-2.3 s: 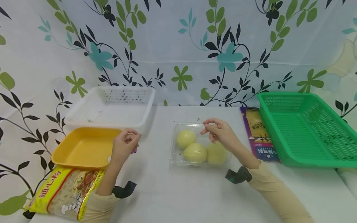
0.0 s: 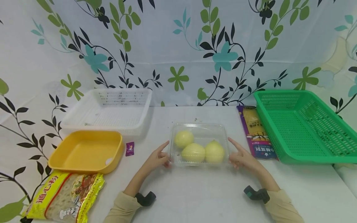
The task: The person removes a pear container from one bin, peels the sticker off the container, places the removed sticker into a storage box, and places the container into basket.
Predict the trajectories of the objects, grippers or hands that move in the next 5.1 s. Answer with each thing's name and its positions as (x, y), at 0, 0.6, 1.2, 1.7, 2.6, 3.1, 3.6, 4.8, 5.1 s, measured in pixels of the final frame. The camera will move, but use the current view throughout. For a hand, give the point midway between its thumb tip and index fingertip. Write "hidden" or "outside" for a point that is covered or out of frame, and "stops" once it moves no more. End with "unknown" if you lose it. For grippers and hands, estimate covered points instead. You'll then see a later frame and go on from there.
clear plastic container of pears: (199, 146) (199, 146) (198, 145) (198, 143) (185, 130) (172, 120) (154, 113) (133, 109) (128, 108)
left hand: (167, 149) (167, 150) (167, 150) (166, 147) (151, 135) (136, 124) (119, 118) (100, 113) (95, 110)
right hand: (225, 147) (225, 149) (225, 149) (224, 148) (214, 133) (199, 122) (182, 114) (157, 111) (153, 111)

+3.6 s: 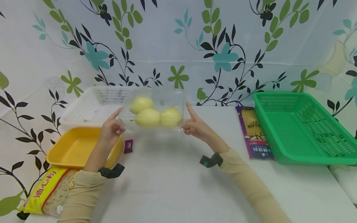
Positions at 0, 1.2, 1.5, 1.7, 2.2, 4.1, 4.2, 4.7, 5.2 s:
clear plastic container of pears: (154, 111) (133, 107) (128, 106) (126, 104) (118, 103) (117, 111) (117, 111) (118, 112) hidden
left hand: (118, 115) (100, 109) (95, 107) (92, 106) (86, 106) (92, 111) (93, 110) (98, 112) unknown
right hand: (182, 113) (157, 109) (153, 109) (151, 108) (141, 105) (133, 117) stops

